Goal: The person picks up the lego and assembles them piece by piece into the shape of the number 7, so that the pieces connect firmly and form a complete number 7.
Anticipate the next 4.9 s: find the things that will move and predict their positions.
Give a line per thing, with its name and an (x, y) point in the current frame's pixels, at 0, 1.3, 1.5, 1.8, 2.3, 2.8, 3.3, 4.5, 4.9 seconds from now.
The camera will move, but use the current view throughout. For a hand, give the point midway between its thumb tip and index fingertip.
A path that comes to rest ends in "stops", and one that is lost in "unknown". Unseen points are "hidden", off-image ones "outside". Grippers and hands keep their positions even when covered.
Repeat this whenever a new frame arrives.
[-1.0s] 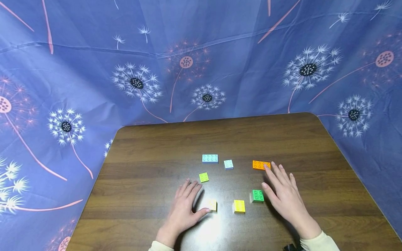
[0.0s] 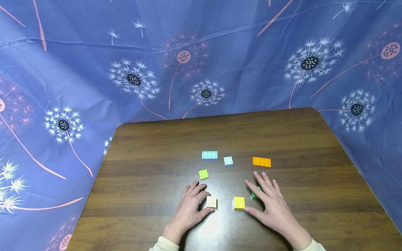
pale yellow square brick: (212, 202) (221, 205) stops
left hand: (216, 206) (225, 209) stops
right hand: (250, 197) (242, 204) (242, 204) (242, 204) (243, 207) (244, 206) (244, 207) (243, 201) (241, 200)

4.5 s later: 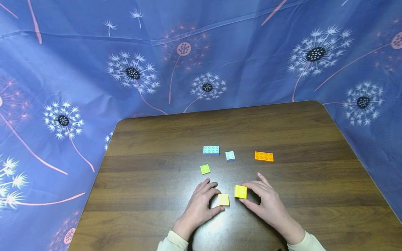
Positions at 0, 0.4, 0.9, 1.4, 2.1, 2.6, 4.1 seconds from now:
bright yellow square brick: (241, 192) (238, 191) (233, 191) (228, 193) (224, 195) stops
right hand: (245, 196) (243, 195) (238, 195) (233, 196) (229, 199) stops

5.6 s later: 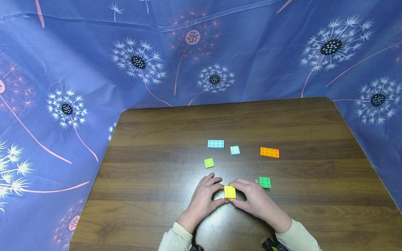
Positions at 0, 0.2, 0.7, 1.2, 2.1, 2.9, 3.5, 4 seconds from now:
right hand: (232, 196) (233, 196) (231, 195) (230, 196) (231, 195) (230, 196) (230, 197) (241, 191)

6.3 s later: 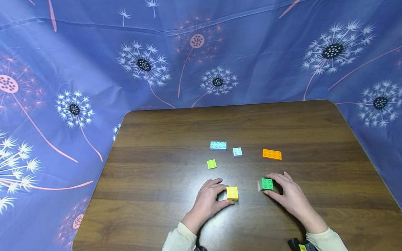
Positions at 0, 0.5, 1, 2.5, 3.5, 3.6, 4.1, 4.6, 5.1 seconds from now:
green square brick: (267, 184) (267, 184) (268, 183) (246, 185) (236, 188) stops
right hand: (271, 186) (272, 186) (273, 185) (249, 188) (238, 192) (238, 192) stops

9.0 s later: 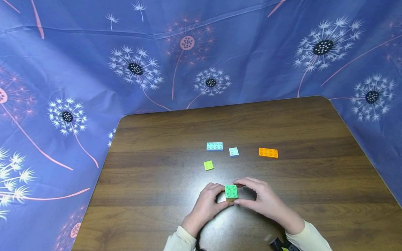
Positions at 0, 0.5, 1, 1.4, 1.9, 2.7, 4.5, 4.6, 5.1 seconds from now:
orange rectangular brick: (268, 153) (268, 153) (268, 153) (268, 153) (268, 153) (268, 152) (260, 158) (258, 159) (249, 166)
right hand: (238, 195) (248, 189) (260, 176) (268, 167) (275, 159) (279, 154) (270, 161) (267, 162) (258, 168)

